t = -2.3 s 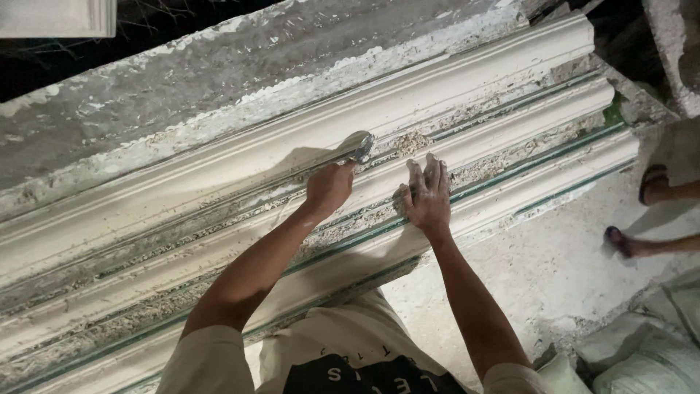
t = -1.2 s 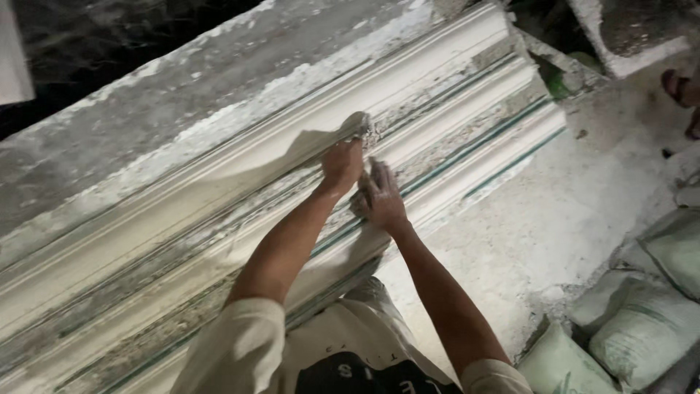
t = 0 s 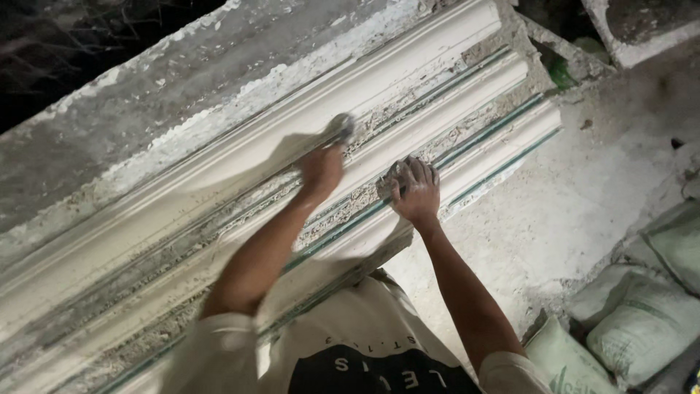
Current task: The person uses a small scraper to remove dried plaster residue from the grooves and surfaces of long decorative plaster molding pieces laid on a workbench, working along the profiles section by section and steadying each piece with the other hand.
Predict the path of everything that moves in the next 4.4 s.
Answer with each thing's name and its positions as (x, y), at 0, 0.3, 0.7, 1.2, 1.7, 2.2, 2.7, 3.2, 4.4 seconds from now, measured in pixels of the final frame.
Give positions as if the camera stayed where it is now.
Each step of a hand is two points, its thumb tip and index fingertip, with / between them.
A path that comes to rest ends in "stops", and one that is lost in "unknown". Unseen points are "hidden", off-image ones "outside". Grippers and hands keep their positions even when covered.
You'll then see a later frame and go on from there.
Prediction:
small metal scraper: (341, 134) (336, 139) (355, 118) (367, 109) (360, 121) (368, 121) (416, 85) (427, 80) (461, 62)
left hand: (339, 155)/(340, 155) (335, 154)/(336, 155) (344, 139)/(347, 138) (359, 127)/(362, 127) (358, 136)/(356, 131) (366, 135)/(365, 134) (415, 105)/(414, 99) (422, 100)/(422, 96) (463, 76)/(461, 76)
right hand: (395, 181)/(402, 161) (396, 183)/(404, 164) (396, 184)/(404, 166) (396, 184)/(403, 167) (426, 172)/(436, 147) (440, 148)/(454, 129) stops

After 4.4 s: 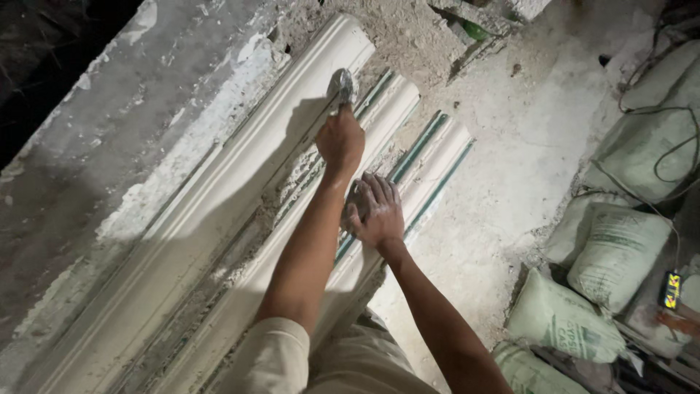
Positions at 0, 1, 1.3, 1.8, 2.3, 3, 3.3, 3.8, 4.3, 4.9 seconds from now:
small metal scraper: (346, 94) (322, 139) (314, 127) (367, 102) (232, 335) outside outside outside outside outside
left hand: (353, 110)/(352, 108) (320, 165)/(322, 155) (318, 153)/(320, 157) (361, 134)/(363, 111) (254, 357)/(229, 349) outside outside outside outside outside
right hand: (352, 206)/(361, 180) (352, 204)/(362, 178) (354, 205)/(364, 178) (356, 203)/(364, 179) (360, 189)/(364, 170) outside outside outside outside outside

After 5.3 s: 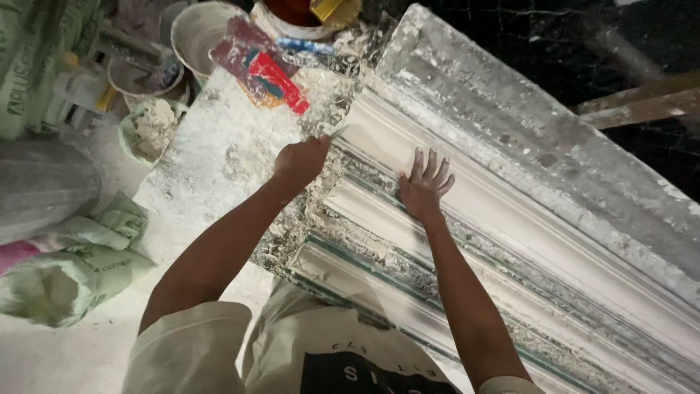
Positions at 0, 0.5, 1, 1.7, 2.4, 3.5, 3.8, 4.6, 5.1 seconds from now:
small metal scraper: (332, 135) (339, 136) (314, 156) (343, 143) (345, 140) (353, 125) (354, 128) (361, 116) (359, 110)
left hand: (317, 152)/(316, 147) (336, 155)/(337, 152) (306, 179)/(304, 162) (328, 171)/(329, 150) (335, 164)/(335, 146) (344, 142)/(343, 145) (340, 138)/(339, 136) (352, 130)/(348, 133) (340, 119)/(339, 120)
right hand: (400, 174)/(420, 151) (400, 172)/(419, 144) (345, 133)/(353, 133) (373, 125)/(375, 132) (372, 125)/(378, 119) (375, 119)/(378, 118) (375, 119)/(380, 118) (370, 138)/(374, 136) (369, 136)/(374, 130)

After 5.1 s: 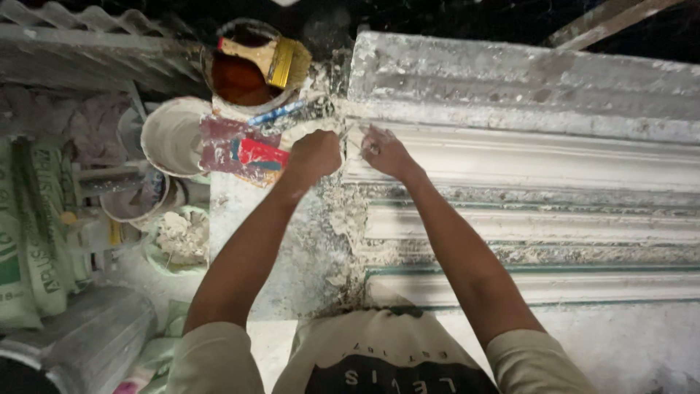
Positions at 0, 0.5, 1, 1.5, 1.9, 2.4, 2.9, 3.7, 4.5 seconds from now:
small metal scraper: (341, 135) (340, 112) (340, 130) (336, 120) (325, 131) (331, 137) (324, 130) (354, 135) (404, 134)
left hand: (329, 152)/(328, 152) (322, 132)/(323, 129) (315, 137)/(315, 141) (319, 128)/(324, 119) (288, 128)/(310, 121) (298, 132)/(318, 127) (288, 126)/(312, 119) (318, 128)/(340, 126) (378, 127)/(393, 127)
right hand: (361, 152)/(362, 143) (402, 171)/(398, 154) (474, 192)/(483, 177) (475, 193)/(484, 179) (473, 195)/(482, 180) (473, 195)/(483, 182) (472, 197)/(482, 183) (472, 194)/(483, 181) (455, 194)/(475, 175)

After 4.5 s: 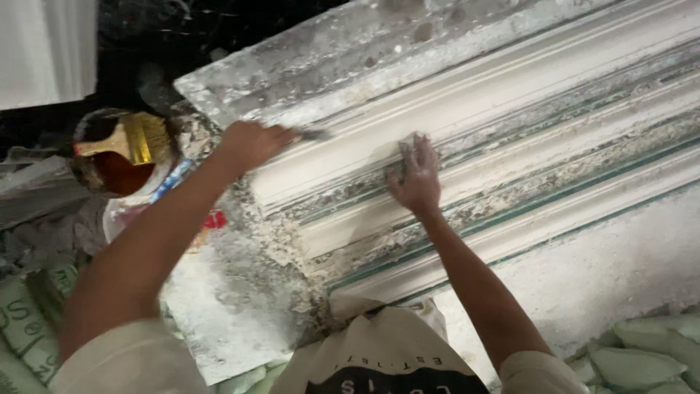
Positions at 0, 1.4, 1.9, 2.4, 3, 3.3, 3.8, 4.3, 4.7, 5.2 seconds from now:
small metal scraper: (310, 135) (542, 42) (584, 19) (587, 15) (585, 17) (576, 11) outside outside outside outside
left hand: (278, 141)/(296, 133) (519, 46)/(524, 41) (560, 22)/(562, 21) (564, 20)/(570, 12) (572, 22)/(570, 19) (556, 12)/(561, 6) outside outside outside outside
right hand: (391, 169)/(403, 140) (589, 100)/(607, 67) (579, 98)/(596, 68) outside outside outside outside outside outside outside

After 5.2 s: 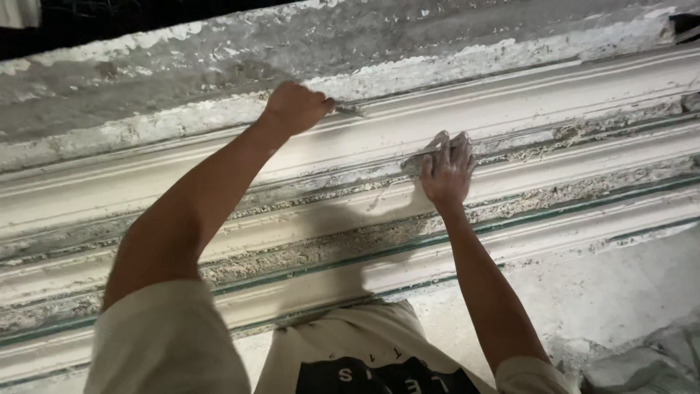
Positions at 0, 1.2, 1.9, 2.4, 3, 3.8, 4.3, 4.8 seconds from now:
small metal scraper: (343, 108) (419, 91) (427, 87) (446, 87) (464, 86) (498, 84) (536, 76) (557, 65)
left hand: (318, 108)/(324, 105) (401, 89)/(398, 94) (409, 82)/(409, 82) (418, 88)/(426, 79) (437, 84)/(449, 74) (465, 83)/(484, 75) (507, 77)/(516, 72) (532, 61)/(537, 57)
right hand: (427, 157)/(448, 137) (426, 157)/(446, 135) (419, 160)/(437, 136) (557, 136)/(581, 112) (567, 131)/(581, 109) stops

